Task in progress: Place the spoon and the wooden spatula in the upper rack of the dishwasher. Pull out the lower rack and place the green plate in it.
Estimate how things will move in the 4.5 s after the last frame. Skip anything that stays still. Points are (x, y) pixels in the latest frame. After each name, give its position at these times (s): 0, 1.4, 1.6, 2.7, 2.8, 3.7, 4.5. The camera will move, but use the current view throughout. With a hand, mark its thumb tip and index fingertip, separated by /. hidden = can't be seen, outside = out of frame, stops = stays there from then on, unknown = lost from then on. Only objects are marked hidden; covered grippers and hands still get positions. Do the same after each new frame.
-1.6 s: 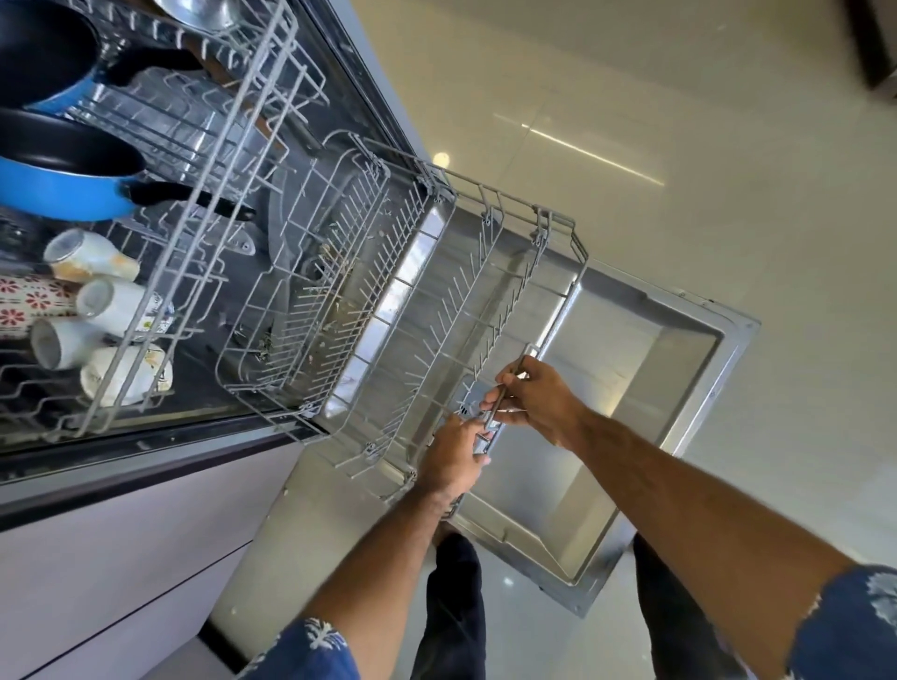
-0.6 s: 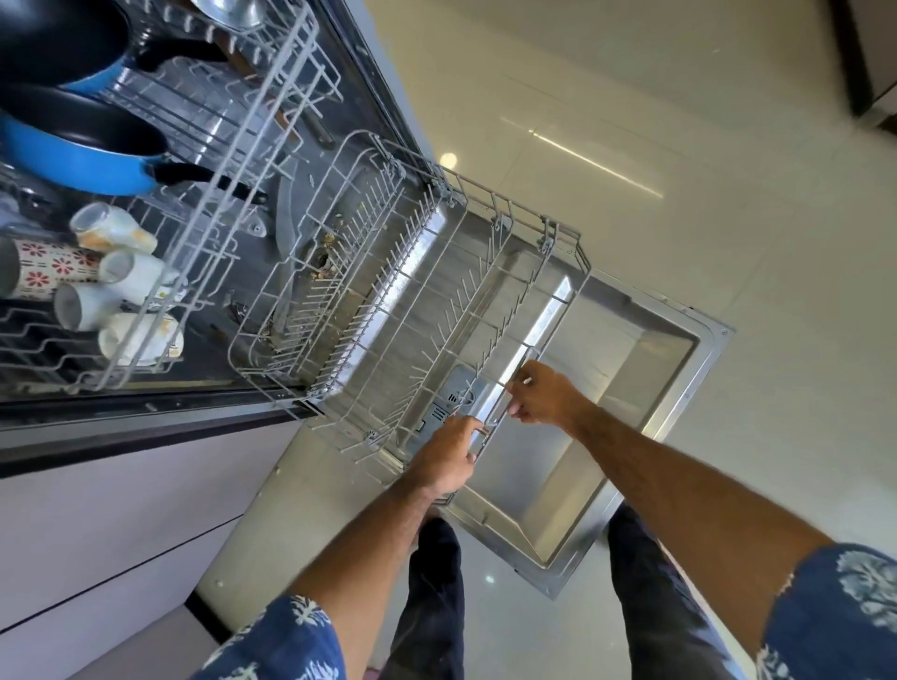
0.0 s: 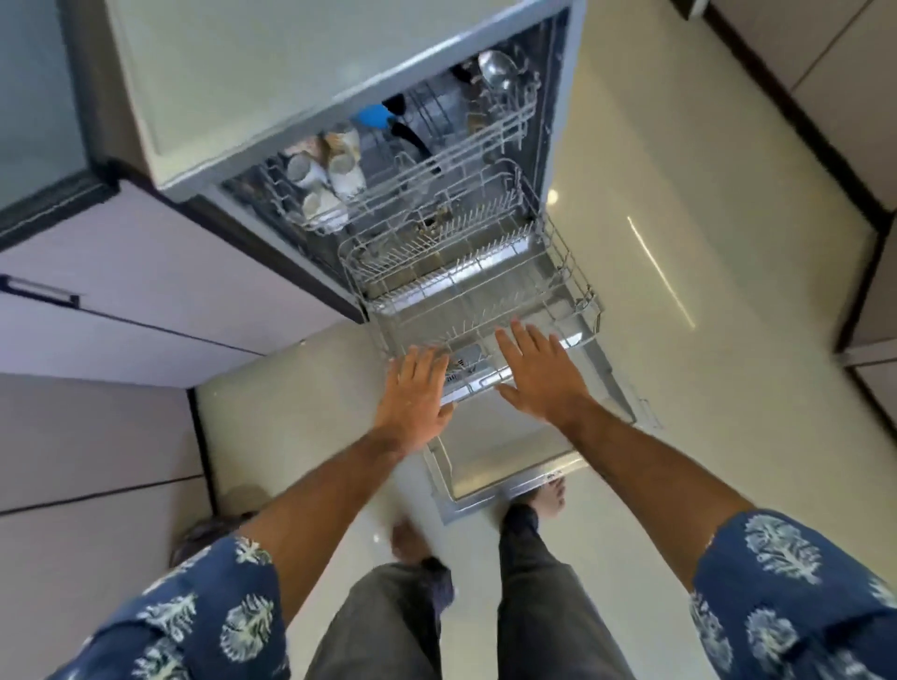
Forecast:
round green plate: hidden outside outside outside outside outside (382, 345)
left hand: (453, 401)/(442, 349) outside outside outside outside outside (352, 362)/(353, 349)
right hand: (497, 383)/(504, 326) outside outside outside outside (19, 390)/outside (402, 360)/(407, 349)

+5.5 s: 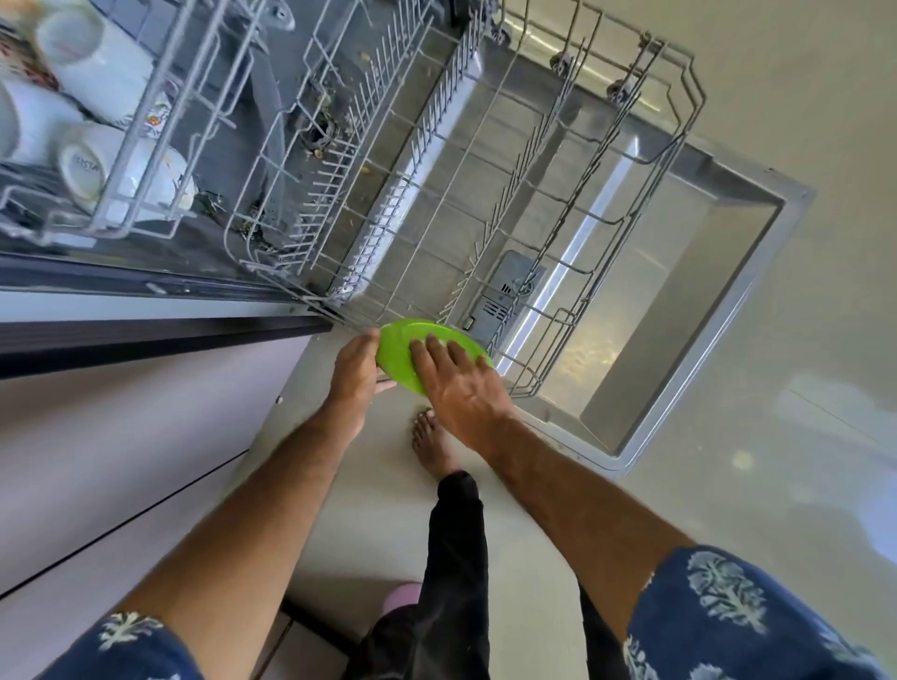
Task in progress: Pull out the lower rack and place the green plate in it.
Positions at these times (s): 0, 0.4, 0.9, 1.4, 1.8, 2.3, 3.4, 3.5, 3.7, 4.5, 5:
round green plate: (428, 356) (431, 362) (436, 366) (440, 367) (440, 371) stops
green leaf-shaped plate: outside outside outside outside outside outside outside outside outside hidden (594, 450)
left hand: (376, 331)/(389, 333) (401, 337)/(373, 311) (407, 342)/(397, 340) (407, 387)/(378, 356) outside unknown
right hand: (438, 380)/(425, 340) (446, 390)/(434, 343) (439, 419)/(453, 340) (477, 436)/(453, 358) outside/(60, 675) unknown

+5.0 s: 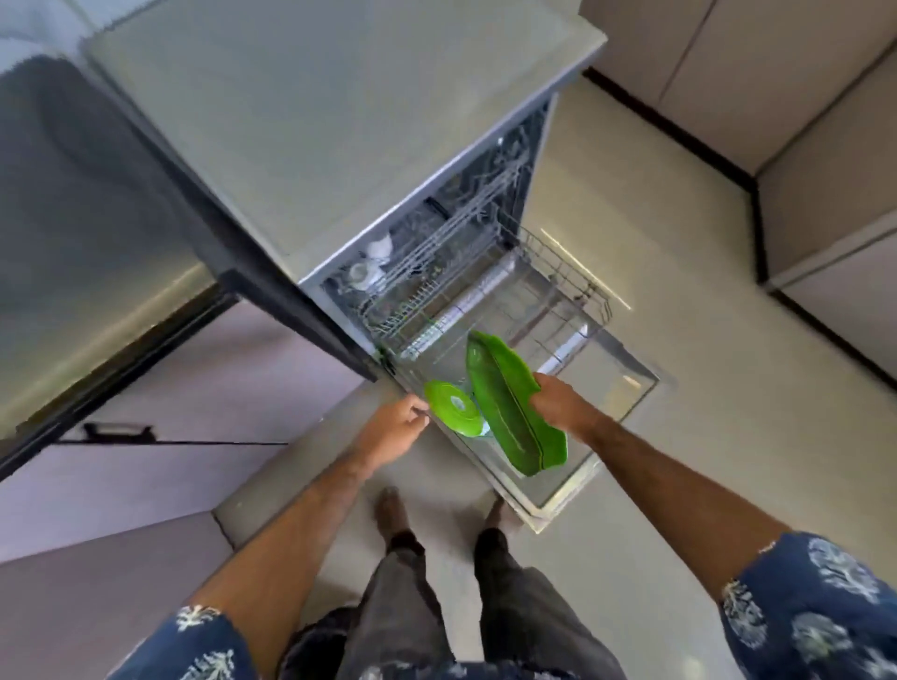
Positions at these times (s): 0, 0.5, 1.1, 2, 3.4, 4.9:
green leaf-shaped plate: (513, 404) (466, 368) (459, 383) (457, 377) hidden (461, 391)
left hand: (426, 420)/(426, 412) (433, 407)/(421, 387) (431, 396)/(424, 377) (427, 407)/(419, 373) outside outside
right hand: (529, 399)/(517, 395) (490, 382)/(487, 373) (465, 394)/(467, 376) (462, 402)/(462, 369) outside (57, 578)/outside

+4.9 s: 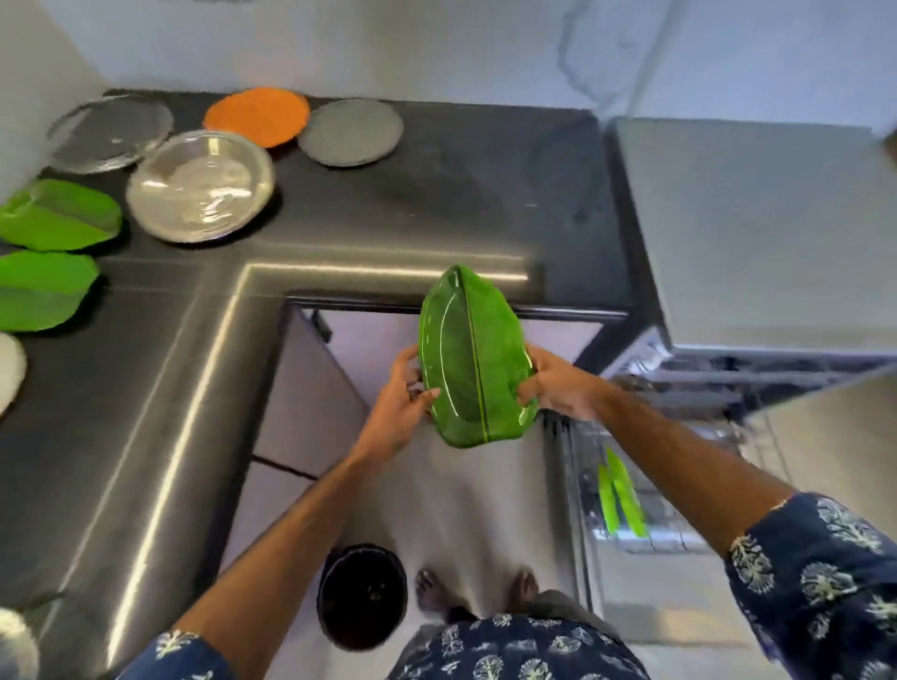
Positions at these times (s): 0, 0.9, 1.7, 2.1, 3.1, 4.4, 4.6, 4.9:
green leaf-shaped plate: (474, 358) (727, 526) (652, 482) (644, 485) (654, 499) stops
left hand: (432, 394)/(424, 353) (637, 511)/(635, 498) (614, 496)/(617, 475) (611, 495)/(615, 475) (513, 419)/(500, 363) (148, 438)/(100, 425) (145, 438)/(97, 425) (137, 440)/(100, 427)
right hand: (521, 408)/(486, 365) (737, 536)/(735, 527) (657, 493)/(659, 480) (636, 501)/(652, 486) (552, 413)/(544, 360) (87, 290)/(99, 299) (69, 283)/(86, 300) (90, 289)/(86, 293)

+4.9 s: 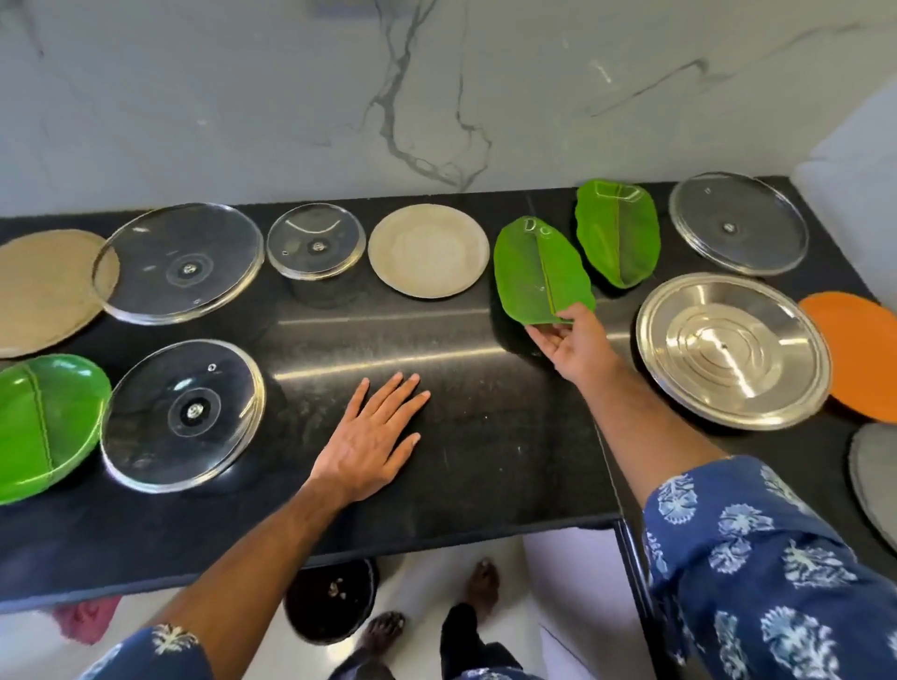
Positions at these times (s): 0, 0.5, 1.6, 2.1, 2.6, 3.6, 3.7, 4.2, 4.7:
green leaf-shaped plate: (542, 272) (573, 427) outside outside outside outside outside outside outside
left hand: (414, 433)/(421, 390) (439, 455)/(440, 436) outside outside outside outside outside outside outside
right hand: (552, 315)/(546, 309) (586, 539)/(582, 501) outside outside outside outside outside outside outside

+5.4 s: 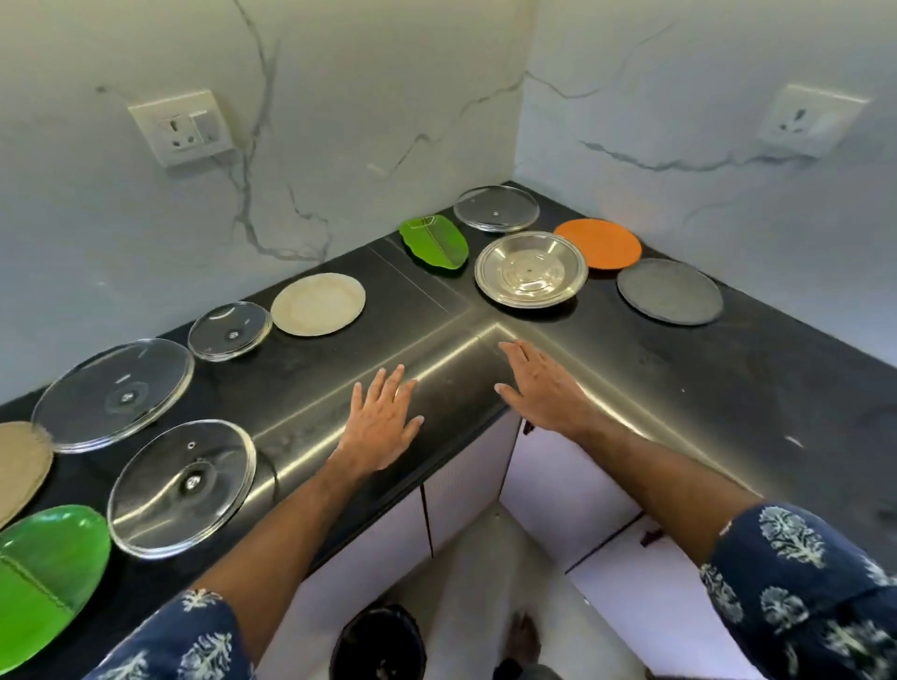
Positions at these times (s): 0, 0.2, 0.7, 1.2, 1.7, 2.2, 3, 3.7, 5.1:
green leaf-shaped plate: (435, 241) (435, 241) (435, 241) (431, 236) (442, 264) (565, 361) outside outside outside
left hand: (419, 416)/(410, 379) (429, 383)/(416, 354) (428, 351)/(417, 329) (425, 349)/(415, 328) (425, 349)/(416, 329) (541, 350)/(541, 341) outside outside outside
right hand: (498, 386)/(503, 342) (499, 333)/(500, 301) (464, 275)/(468, 255) (443, 263)/(443, 255) (449, 278)/(441, 277) (575, 419)/(575, 390) outside outside outside

